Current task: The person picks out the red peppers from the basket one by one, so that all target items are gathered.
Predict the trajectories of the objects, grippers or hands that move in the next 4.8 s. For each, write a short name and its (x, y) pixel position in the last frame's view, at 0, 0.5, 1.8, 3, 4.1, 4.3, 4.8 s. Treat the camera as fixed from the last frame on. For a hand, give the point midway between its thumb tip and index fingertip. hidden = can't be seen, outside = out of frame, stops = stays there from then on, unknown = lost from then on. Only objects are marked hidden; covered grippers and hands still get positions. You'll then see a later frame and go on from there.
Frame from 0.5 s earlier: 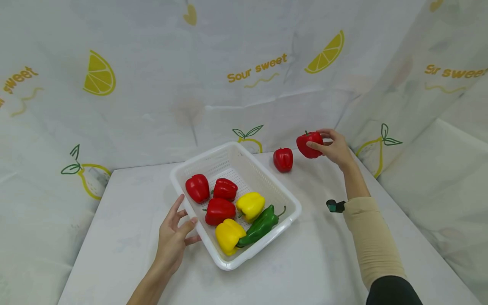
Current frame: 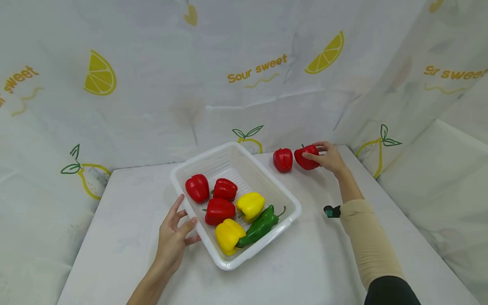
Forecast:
right hand: (316, 149) (315, 151) (311, 152) (314, 145) (295, 129) (291, 127) (272, 128)

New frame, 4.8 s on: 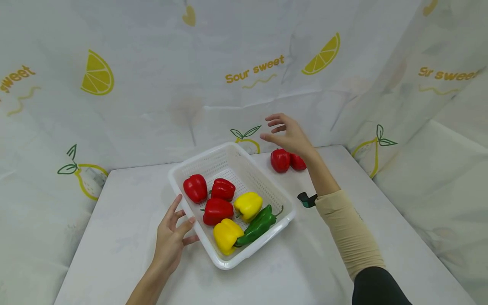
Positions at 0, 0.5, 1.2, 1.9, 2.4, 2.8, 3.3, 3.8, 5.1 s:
red bell pepper: (223, 190) (223, 190) (223, 190) (223, 190) (223, 190) (223, 190) (223, 190) (223, 190) (220, 178)
right hand: (270, 128) (245, 141) (224, 166) (220, 176) (221, 181) (219, 183) (219, 189) (222, 190) (221, 178)

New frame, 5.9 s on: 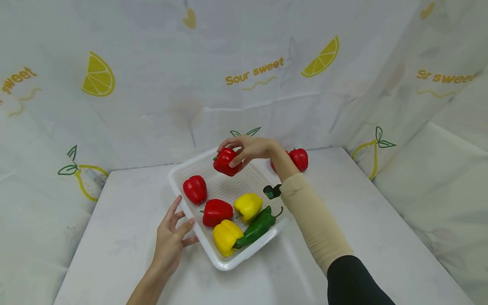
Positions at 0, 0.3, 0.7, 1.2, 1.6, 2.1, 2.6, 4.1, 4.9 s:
red bell pepper: (227, 162) (234, 158) (244, 152) (257, 147) (272, 143) (285, 141) (295, 141) (319, 148) (320, 155)
right hand: (230, 161) (237, 157) (248, 150) (264, 144) (278, 140) (291, 137) (301, 137) (323, 142) (323, 149)

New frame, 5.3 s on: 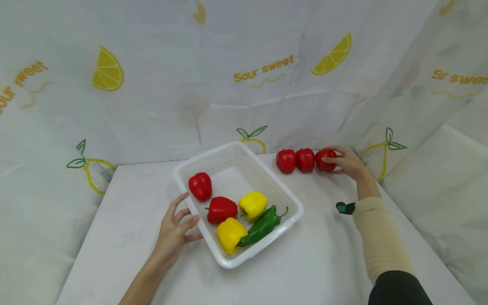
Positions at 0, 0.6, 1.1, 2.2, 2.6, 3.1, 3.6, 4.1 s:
right hand: (330, 154) (329, 156) (328, 155) (328, 153) (331, 153) (336, 147) (327, 134) (307, 130)

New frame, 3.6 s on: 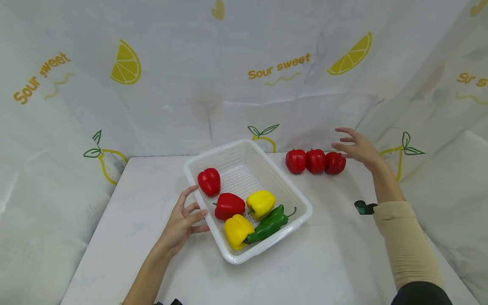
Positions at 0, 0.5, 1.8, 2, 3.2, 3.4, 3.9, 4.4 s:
right hand: (341, 136) (320, 131) (261, 141) (251, 147) (223, 188) (223, 195) (226, 204) (228, 207)

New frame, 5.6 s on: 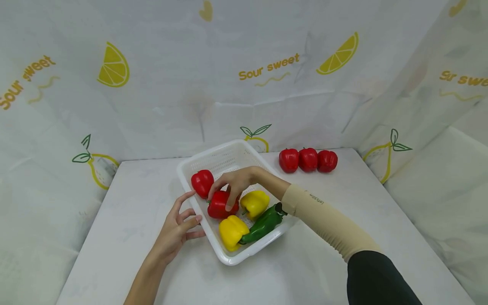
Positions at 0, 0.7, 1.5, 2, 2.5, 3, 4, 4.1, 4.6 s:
red bell pepper: (223, 205) (227, 192) (243, 177) (258, 165) (274, 160) (289, 158) (302, 166) (302, 168) (301, 172)
right hand: (223, 208) (229, 193) (246, 174) (264, 162) (282, 155) (298, 153) (309, 163) (309, 164) (306, 169)

